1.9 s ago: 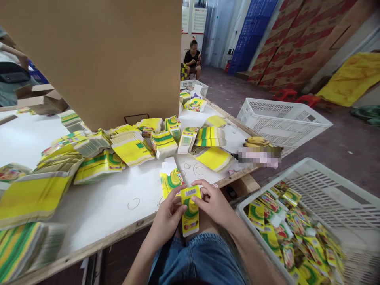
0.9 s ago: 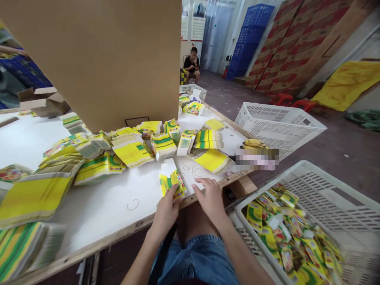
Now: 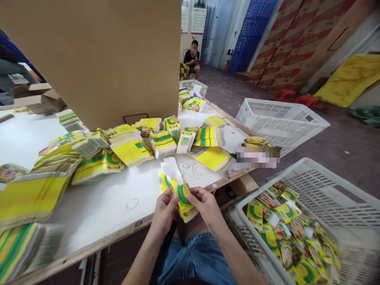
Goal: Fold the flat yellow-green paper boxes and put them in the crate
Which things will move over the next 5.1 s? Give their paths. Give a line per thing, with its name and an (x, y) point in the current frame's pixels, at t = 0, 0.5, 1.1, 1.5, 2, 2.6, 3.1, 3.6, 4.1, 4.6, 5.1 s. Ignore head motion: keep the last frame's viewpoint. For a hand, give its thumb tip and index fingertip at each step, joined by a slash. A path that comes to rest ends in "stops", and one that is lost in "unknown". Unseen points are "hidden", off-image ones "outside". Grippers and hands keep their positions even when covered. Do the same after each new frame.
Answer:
yellow-green paper box: (183, 198) (188, 200) (194, 216) (193, 212) (195, 213) (199, 213) (242, 214) (294, 214) stops
yellow-green paper box: hidden (173, 181) (173, 181) (173, 181) (173, 181) (173, 181) (175, 183) (181, 181) (183, 193) (182, 199) (183, 196)
left hand: (180, 194)/(182, 187) (186, 201)/(177, 179) (190, 216)/(183, 186) (191, 210)/(188, 191) (192, 209)/(188, 188) (199, 211)/(195, 189) (179, 197)/(176, 180) (172, 188)/(170, 179) (182, 193)/(184, 187) (181, 190)/(180, 187) unknown
right hand: (187, 195)/(187, 193) (192, 201)/(194, 181) (196, 195)/(194, 201) (199, 196)/(194, 192) (193, 203)/(193, 190) (203, 197)/(198, 189) (200, 187)/(200, 181) (189, 182)/(190, 180) (187, 194)/(188, 197) (185, 200)/(187, 203) (186, 200)/(188, 199)

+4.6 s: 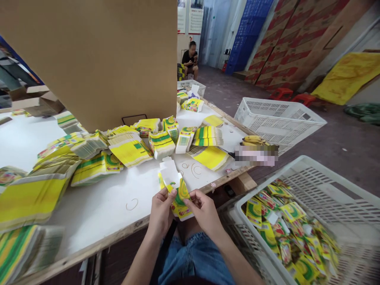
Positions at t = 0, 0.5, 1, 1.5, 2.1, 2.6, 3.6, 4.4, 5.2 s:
yellow-green paper box: (180, 198) (181, 195) (188, 213) (190, 211) (188, 209) (203, 214) (291, 231) stops
yellow-green paper box: hidden hidden (170, 180) (170, 180) (170, 180) (170, 180) (174, 182) (179, 198) (184, 211)
right hand: (184, 199)/(186, 203) (185, 200)/(187, 199) (193, 198)/(191, 191) (202, 188)/(199, 183) (192, 200)/(193, 188) (202, 195)/(200, 194) (184, 179)/(185, 175) (187, 192)/(187, 193) (189, 197)/(187, 187)

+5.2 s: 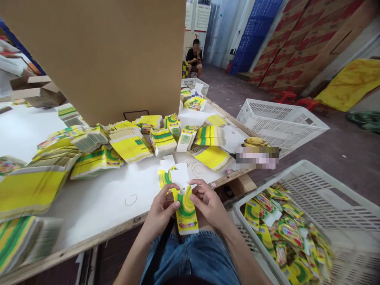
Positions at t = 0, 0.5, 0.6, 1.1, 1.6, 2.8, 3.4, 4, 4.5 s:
yellow-green paper box: (185, 209) (188, 213) (187, 210) (188, 213) hidden (300, 251) hidden hidden hidden
yellow-green paper box: (166, 177) (166, 177) (166, 177) (166, 177) (171, 181) (179, 194) (186, 215) (185, 209) (189, 212)
left hand: (182, 202)/(179, 191) (184, 204)/(181, 188) (184, 203)/(182, 190) (186, 204)/(184, 189) (176, 193)/(176, 182) (176, 190)/(177, 185) (184, 206)/(180, 192) (185, 202)/(185, 188) (188, 204)/(184, 188)
right hand: (189, 196)/(188, 186) (199, 188)/(198, 187) (198, 190)/(195, 187) (190, 199)/(188, 189) (235, 188)/(236, 182) (183, 195)/(185, 198) (191, 192)/(188, 197) (192, 195)/(190, 187) (191, 193)/(189, 189)

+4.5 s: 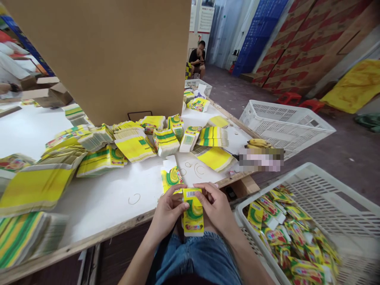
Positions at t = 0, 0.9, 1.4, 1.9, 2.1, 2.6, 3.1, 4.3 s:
yellow-green paper box: (172, 180) (174, 179) (181, 193) (183, 192) (184, 195) (192, 218) (189, 209) (199, 211)
left hand: (191, 204)/(187, 188) (174, 192)/(174, 182) (179, 194)/(184, 184) (181, 190)/(173, 179) (181, 194)/(172, 177) (187, 211)/(181, 183) (188, 205)/(187, 186) (200, 208)/(195, 190)
right hand: (194, 193)/(192, 189) (183, 180)/(183, 181) (185, 191)/(185, 188) (186, 192)/(188, 192) (188, 193)/(190, 177) (195, 190)/(191, 197) (194, 199)/(193, 187) (200, 193)/(199, 192)

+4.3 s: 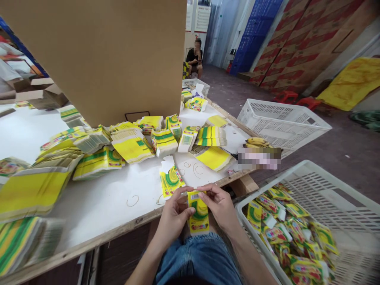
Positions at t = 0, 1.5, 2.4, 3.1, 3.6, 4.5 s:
yellow-green paper box: (172, 181) (180, 191) (185, 196) (192, 214) (191, 209) hidden
left hand: (199, 209)/(194, 190) (175, 188)/(178, 180) (182, 194)/(172, 177) (188, 209)/(184, 184) (191, 205)/(189, 186) (176, 198)/(175, 183)
right hand: (199, 194)/(198, 192) (186, 187)/(186, 185) (187, 195)/(190, 179) (201, 189)/(197, 181) (194, 198)/(193, 187) (192, 184)/(192, 181)

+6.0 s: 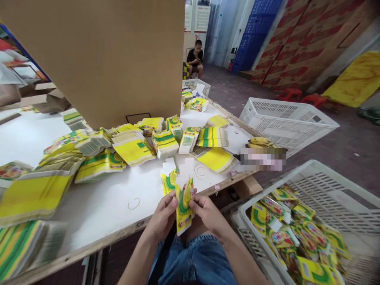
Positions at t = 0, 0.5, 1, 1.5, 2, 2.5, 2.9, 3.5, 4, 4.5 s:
yellow-green paper box: (184, 205) (188, 201) (186, 217) (179, 201) (181, 203) (178, 219) (179, 220) (188, 205) (191, 209) (196, 220)
left hand: (178, 197)/(187, 191) (179, 192)/(180, 187) (177, 208)/(189, 198) (176, 193)/(178, 182) (175, 190)/(182, 190) (180, 193)/(182, 203) (181, 203)/(186, 206) (186, 199)/(186, 191) (188, 205)/(184, 186) (191, 210)/(184, 184)
right hand: (187, 201)/(180, 201) (183, 202)/(182, 200) (186, 214)/(178, 209) (180, 203)/(179, 195) (190, 194)/(193, 182) (189, 205)/(183, 196) (190, 197)/(193, 204) (192, 195)/(193, 203) (198, 196)/(195, 185) (201, 193)/(198, 187)

